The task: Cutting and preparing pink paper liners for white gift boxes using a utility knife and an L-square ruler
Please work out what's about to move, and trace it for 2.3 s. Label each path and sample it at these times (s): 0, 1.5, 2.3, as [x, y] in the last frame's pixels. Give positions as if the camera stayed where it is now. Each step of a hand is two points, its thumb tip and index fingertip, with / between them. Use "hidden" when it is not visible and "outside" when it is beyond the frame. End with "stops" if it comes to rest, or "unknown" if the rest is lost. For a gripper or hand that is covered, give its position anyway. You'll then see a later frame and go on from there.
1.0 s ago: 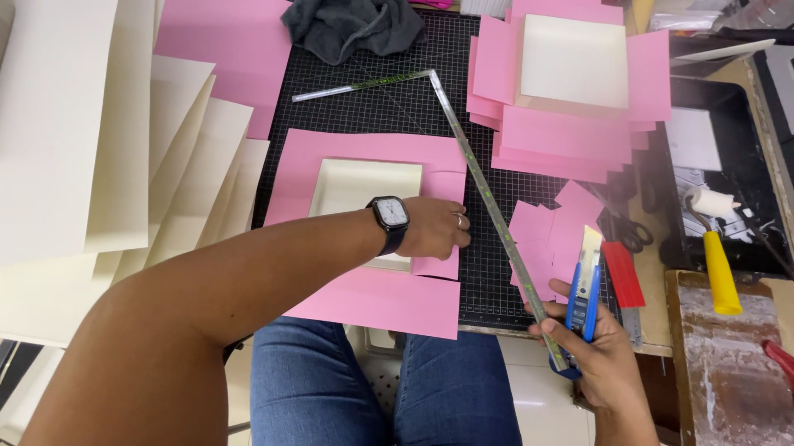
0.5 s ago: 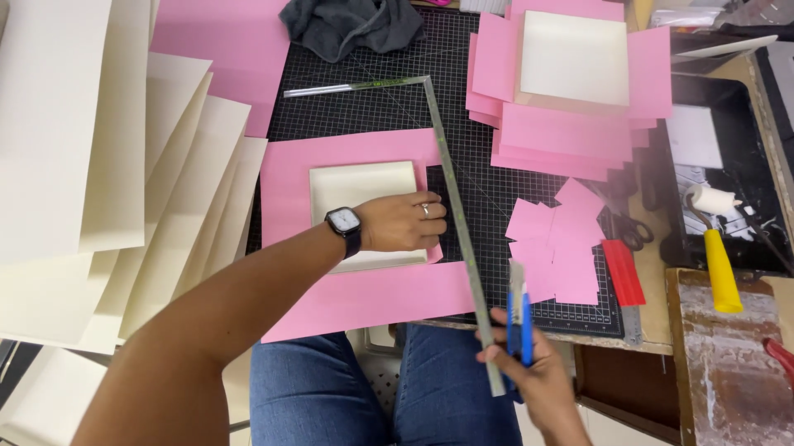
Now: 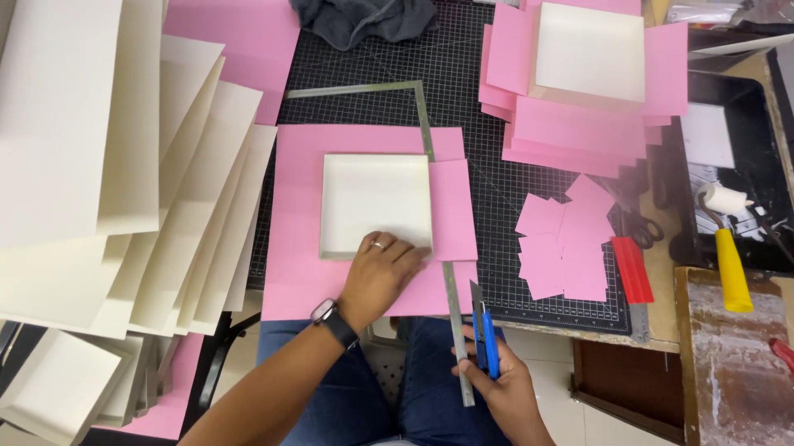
white box on pink paper sheet: [375, 213] [384, 191] [383, 190]
metal L-square ruler: [435, 192] [439, 175] [438, 172]
blue utility knife: [485, 332] [485, 302] [458, 280]
left hand: [423, 260]/[426, 251] [446, 265]/[441, 249] [444, 266]/[441, 247]
right hand: [463, 360]/[465, 329] [464, 326]/[489, 290] [458, 302]/[463, 268]

